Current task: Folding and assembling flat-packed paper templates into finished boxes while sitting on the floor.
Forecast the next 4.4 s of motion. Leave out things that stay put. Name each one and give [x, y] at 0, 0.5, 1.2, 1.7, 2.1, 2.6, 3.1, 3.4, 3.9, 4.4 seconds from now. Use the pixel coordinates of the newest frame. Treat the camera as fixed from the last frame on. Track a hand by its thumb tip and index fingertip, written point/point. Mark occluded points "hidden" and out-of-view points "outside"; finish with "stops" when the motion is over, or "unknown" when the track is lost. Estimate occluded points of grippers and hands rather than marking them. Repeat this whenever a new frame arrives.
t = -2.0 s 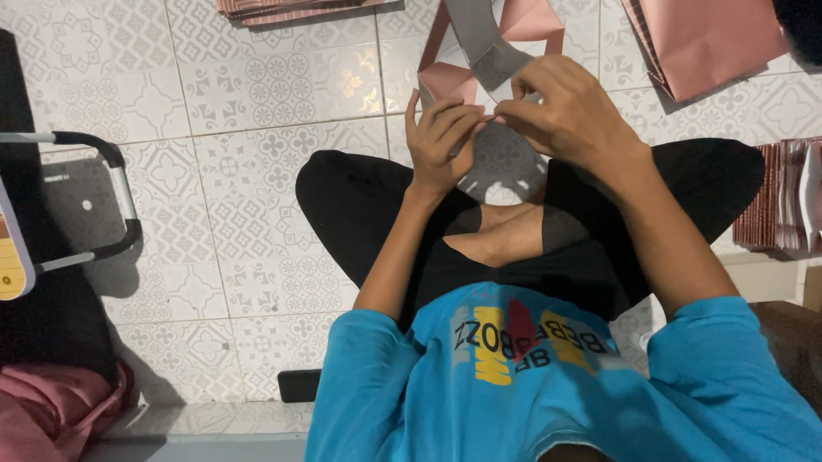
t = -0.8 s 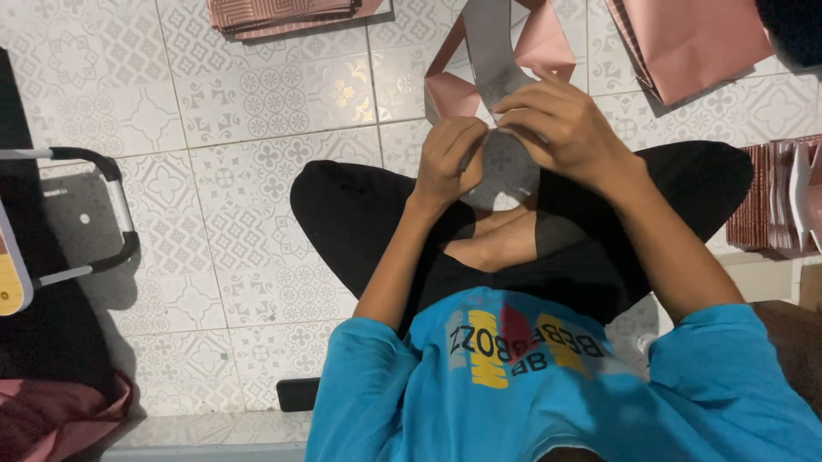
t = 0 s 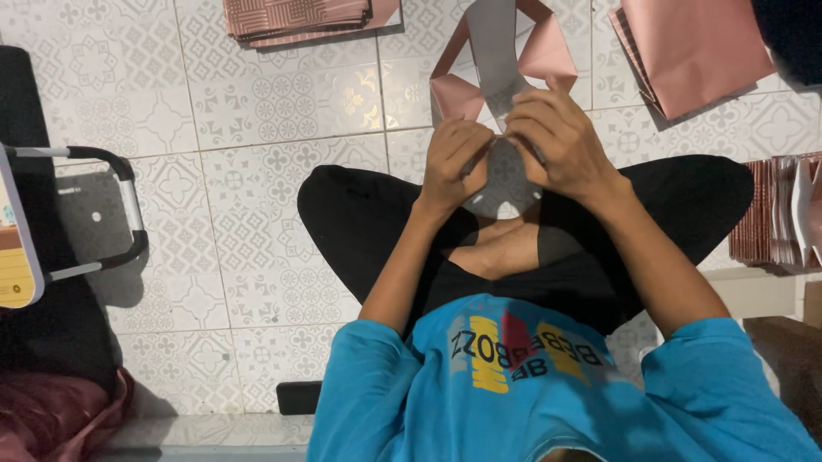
rose-gold patterned paper bag: [501, 69] [503, 69] [516, 66] [527, 70] [502, 86] [457, 124] [476, 122] [476, 125] [486, 119] [484, 119]
left hand: [492, 157]/[493, 138] [471, 145]/[473, 135] [484, 143]/[478, 130] [467, 140]/[468, 140] [484, 158]/[448, 105] [529, 155]/[507, 98] [533, 169]/[513, 107] [538, 175]/[513, 112] [524, 160]/[503, 104] [520, 153]/[498, 102]
right hand: [513, 139]/[507, 130] [510, 136]/[516, 136] [507, 118]/[507, 121] [487, 124]/[487, 121] [514, 134]/[511, 130] [517, 90]/[526, 84] [516, 96]/[523, 105] [520, 96]/[527, 114] [525, 123]/[524, 115] [531, 121]/[531, 103]

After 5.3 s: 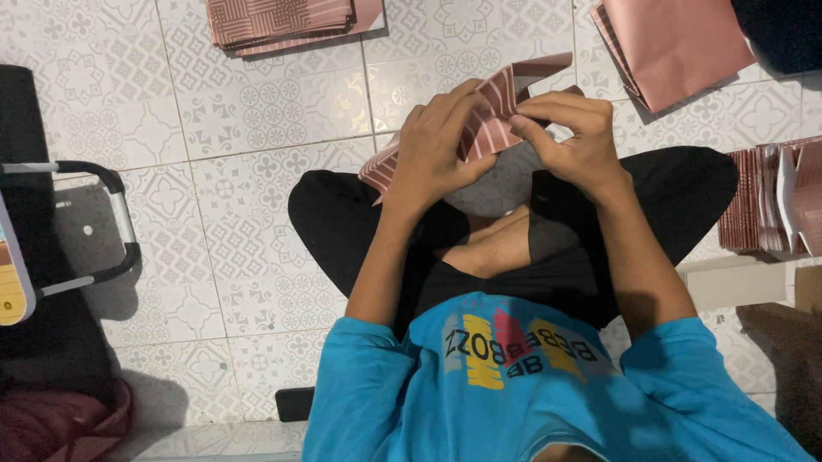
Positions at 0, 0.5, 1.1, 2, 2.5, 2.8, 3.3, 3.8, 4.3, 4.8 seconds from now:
rose-gold patterned paper bag: [473, 126] [472, 125] [472, 129] [453, 141] [485, 68] [438, 126] [442, 128] [445, 131] [442, 135] [447, 128]
left hand: [491, 154]/[483, 102] [492, 154]/[486, 97] [494, 158]/[491, 110] [484, 132]/[512, 81] [453, 113]/[377, 81] [474, 212]/[484, 139] [450, 169]/[474, 98] [463, 144]/[486, 93] [463, 159]/[476, 91] [461, 152]/[480, 95]
right hand: [514, 124]/[515, 111] [519, 125]/[518, 115] [494, 163]/[515, 117] [507, 132]/[508, 121] [567, 71]/[562, 60] [509, 122]/[498, 119] [577, 54]/[559, 64] [520, 91]/[516, 97] [503, 105]/[508, 104] [501, 121]/[501, 118]

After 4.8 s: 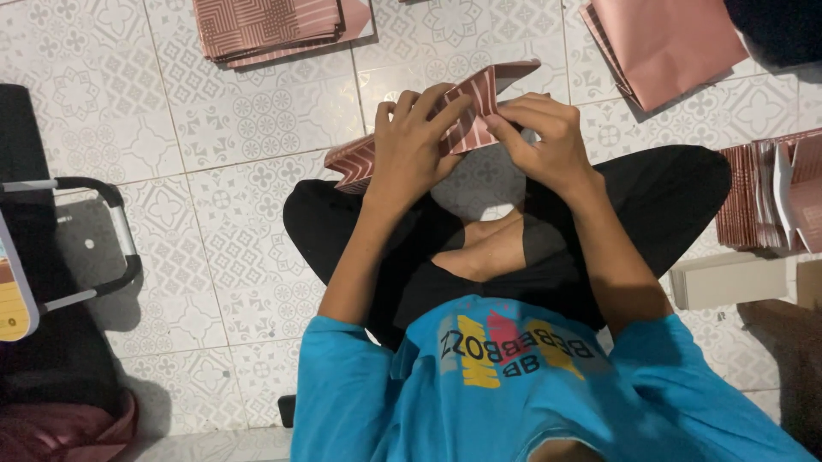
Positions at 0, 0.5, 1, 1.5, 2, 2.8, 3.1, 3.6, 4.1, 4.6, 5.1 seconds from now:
rose-gold patterned paper bag: [437, 128] [436, 130] [433, 132] [429, 144] [421, 85] [460, 67] [456, 87] [459, 98] [462, 98] [466, 100] [463, 107]
left hand: [453, 152]/[469, 95] [453, 150]/[466, 90] [447, 148]/[460, 88] [462, 131]/[477, 85] [480, 97]/[466, 65] [418, 113]/[429, 111] [433, 135]/[412, 107] [434, 174]/[438, 141] [433, 148]/[435, 138] [447, 118]/[448, 106] [449, 134]/[451, 117]
right hand: [490, 121]/[490, 117] [488, 122]/[488, 120] [483, 145]/[495, 108] [483, 138]/[478, 120] [516, 87]/[511, 71] [505, 93]/[513, 86] [487, 125]/[504, 87] [495, 157]/[490, 129] [501, 133]/[495, 129] [497, 118]/[500, 100] [483, 135]/[478, 113]

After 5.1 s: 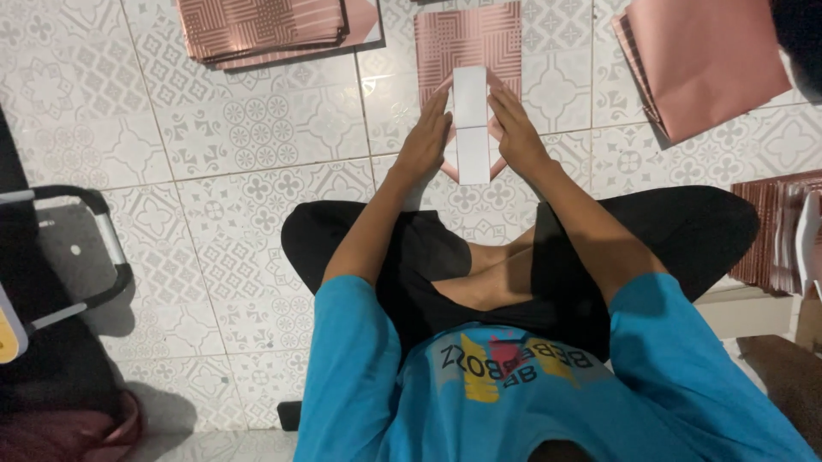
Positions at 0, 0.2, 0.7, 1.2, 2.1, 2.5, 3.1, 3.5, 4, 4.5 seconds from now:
left hand: [452, 122]/[456, 103] [451, 118]/[448, 82] [461, 120]/[458, 103] [440, 120]/[451, 81] [456, 142]/[454, 112] [448, 148]/[458, 119] [448, 139]/[455, 118] [449, 154]/[453, 132] [460, 189]/[461, 142] [460, 184]/[464, 143]
right hand: [491, 122]/[487, 96] [492, 109]/[488, 80] [467, 122]/[500, 74] [470, 120]/[501, 69] [507, 111]/[504, 108] [510, 135]/[498, 121] [448, 152]/[443, 114] [498, 156]/[495, 116] [500, 184]/[492, 138] [502, 194]/[491, 144]

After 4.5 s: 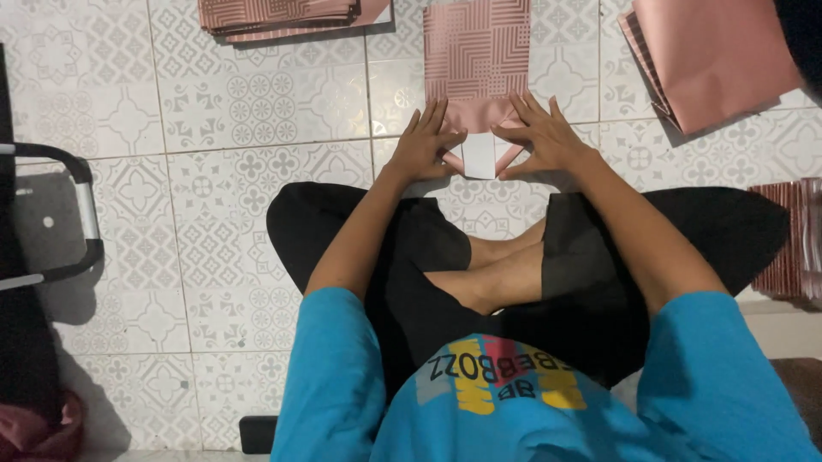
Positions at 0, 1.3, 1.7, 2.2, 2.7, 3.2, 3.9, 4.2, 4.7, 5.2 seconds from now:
rose-gold patterned paper bag: [478, 82] [456, 79] [457, 81] [455, 74] [453, 67] [455, 48] [422, 43] outside outside outside
left hand: [460, 173]/[466, 134] [446, 131]/[457, 120] [451, 135]/[451, 119] [455, 136]/[454, 118] [454, 143]/[457, 115] [490, 124]/[469, 114] [395, 113]/[407, 110] outside outside outside
right hand: [502, 180]/[493, 131] [476, 134]/[465, 114] [456, 139]/[457, 103] [440, 151]/[456, 92] [506, 126]/[514, 79] [502, 104]/[512, 62] [468, 62]/[492, 36] outside outside outside

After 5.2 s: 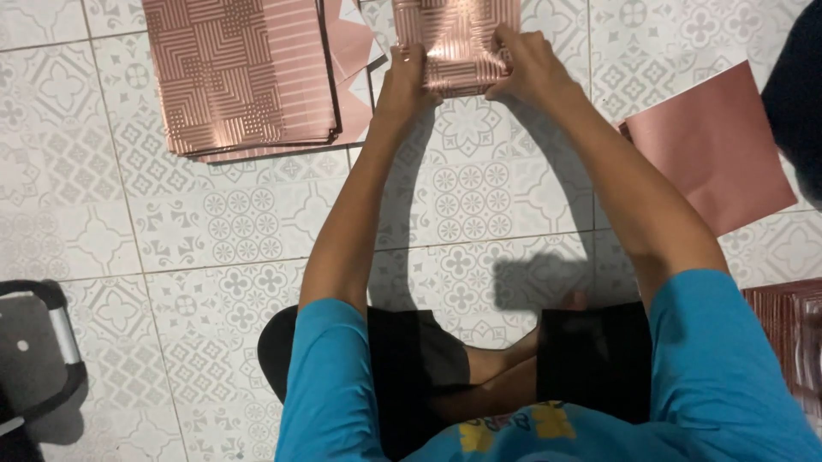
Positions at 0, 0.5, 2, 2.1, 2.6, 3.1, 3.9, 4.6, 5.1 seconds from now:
rose-gold patterned paper bag: [459, 28] [458, 28] [468, 13] [467, 16] [473, 24] [473, 23] [483, 35] [468, 43] [468, 43]
left hand: [435, 102]/[424, 55] [427, 78]/[433, 73] [451, 72]/[453, 46] [451, 63]/[454, 52] [456, 62]/[458, 62] [459, 61]/[460, 60] [473, 155]/[468, 126] [331, 200]/[309, 174] [345, 190]/[308, 155]
right hand: [495, 101]/[496, 48] [499, 108]/[492, 65] [456, 76]/[451, 36] [454, 78]/[452, 40] [463, 83]/[461, 53] [460, 84]/[457, 69] [469, 105]/[468, 80] [336, 133]/[352, 114] [329, 148]/[326, 123]

